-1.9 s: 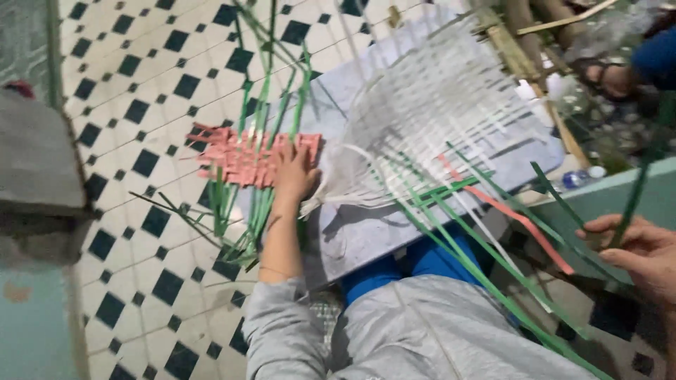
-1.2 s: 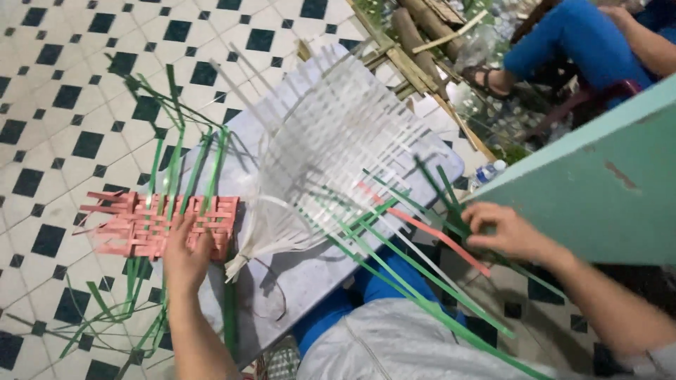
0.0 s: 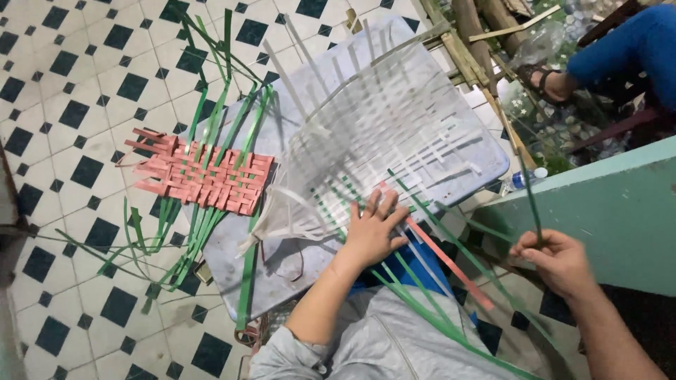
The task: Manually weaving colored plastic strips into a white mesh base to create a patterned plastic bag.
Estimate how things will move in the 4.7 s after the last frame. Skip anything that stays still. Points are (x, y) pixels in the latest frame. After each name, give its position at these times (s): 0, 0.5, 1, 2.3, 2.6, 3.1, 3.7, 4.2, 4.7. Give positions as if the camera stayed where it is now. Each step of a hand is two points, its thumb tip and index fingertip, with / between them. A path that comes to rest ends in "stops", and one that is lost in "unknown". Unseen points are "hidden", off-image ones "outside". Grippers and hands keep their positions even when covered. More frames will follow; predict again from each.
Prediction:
green plastic strip: (538, 234) (464, 265) (485, 267) (496, 247) (491, 239) (485, 232) (481, 230) (476, 228) (463, 212)
left hand: (406, 241)/(407, 209) (411, 211)/(418, 200) (410, 204)/(415, 199) (409, 205)/(415, 190) stops
right hand: (523, 252)/(523, 243) (459, 272)/(461, 267) (465, 268)/(467, 261) (471, 236)/(472, 226) (462, 231)/(462, 230) (460, 226)/(458, 226) (454, 222)/(450, 221) (452, 217)/(445, 218) (437, 202)/(433, 203)

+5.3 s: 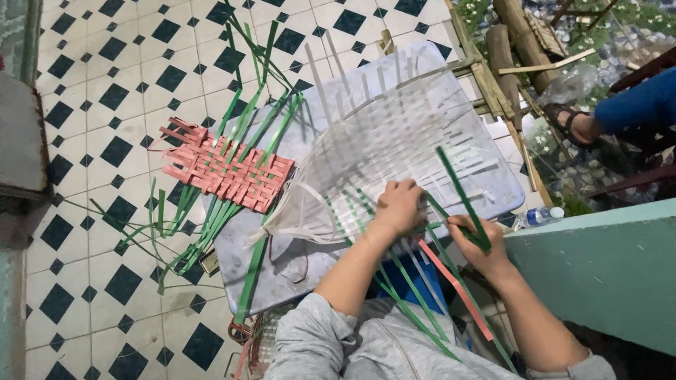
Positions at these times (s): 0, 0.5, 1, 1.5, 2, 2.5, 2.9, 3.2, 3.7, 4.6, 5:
green plastic strip: (477, 234) (492, 256) (486, 252) (477, 246) (475, 229) (475, 225) (474, 225) (474, 226) (482, 227) (474, 227) (469, 229)
left hand: (425, 218)/(422, 197) (418, 204)/(414, 192) (427, 204)/(415, 192) (426, 205)/(414, 189) (419, 198)/(412, 186) (416, 189)/(413, 186) (414, 186)/(412, 186) (418, 187)/(416, 184) (419, 183)/(419, 188) (420, 183)/(418, 187) (417, 188)/(413, 186)
right hand: (454, 221)/(448, 219) (463, 239)/(459, 238) (463, 238)/(462, 235) (453, 231)/(455, 228) (446, 221)/(444, 219) (449, 213)/(446, 215) (450, 216)/(449, 218) (451, 217)/(452, 221) (457, 215)/(456, 219) (456, 214)/(455, 219) (450, 221)/(450, 222)

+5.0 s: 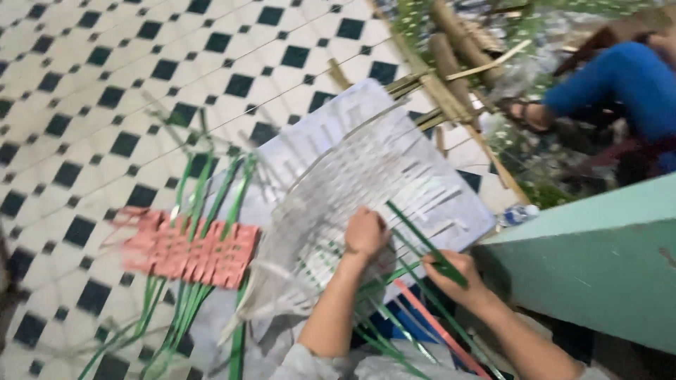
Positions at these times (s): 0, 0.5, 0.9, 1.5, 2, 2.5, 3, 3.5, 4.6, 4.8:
green plastic strip: (446, 268) (451, 250) (448, 257) (440, 261) (433, 258) (438, 251) (422, 254) (429, 274) (440, 281) (440, 282)
right hand: (425, 263)/(425, 264) (420, 251)/(421, 252) (425, 257)/(425, 260) (413, 255)/(417, 258) (409, 250)/(411, 251) (415, 244)/(414, 249) (404, 246)/(406, 249) (415, 277)/(417, 275) (422, 276)/(417, 270) (423, 274)/(416, 270)

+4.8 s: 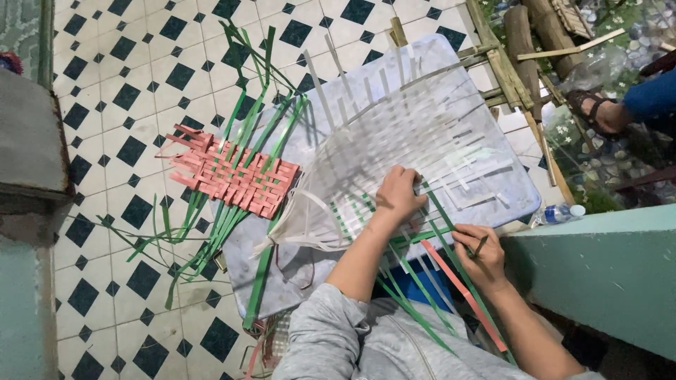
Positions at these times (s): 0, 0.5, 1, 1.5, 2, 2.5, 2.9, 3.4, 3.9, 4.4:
green plastic strip: (472, 249) (472, 243) (488, 225) (485, 230) (487, 228) (487, 227) (483, 238) stops
left hand: (428, 197)/(417, 182) (429, 202)/(421, 165) (445, 288)/(450, 271) (450, 262)/(454, 250) (431, 228)/(431, 213) (432, 231)/(431, 213) (432, 233)/(433, 212) (420, 198)/(417, 179) stops
right hand: (456, 239)/(450, 233) (458, 244)/(459, 232) (475, 229)/(476, 222) (469, 236)/(474, 235) (481, 228)/(485, 223) (482, 227)/(486, 223) (469, 237)/(472, 231) stops

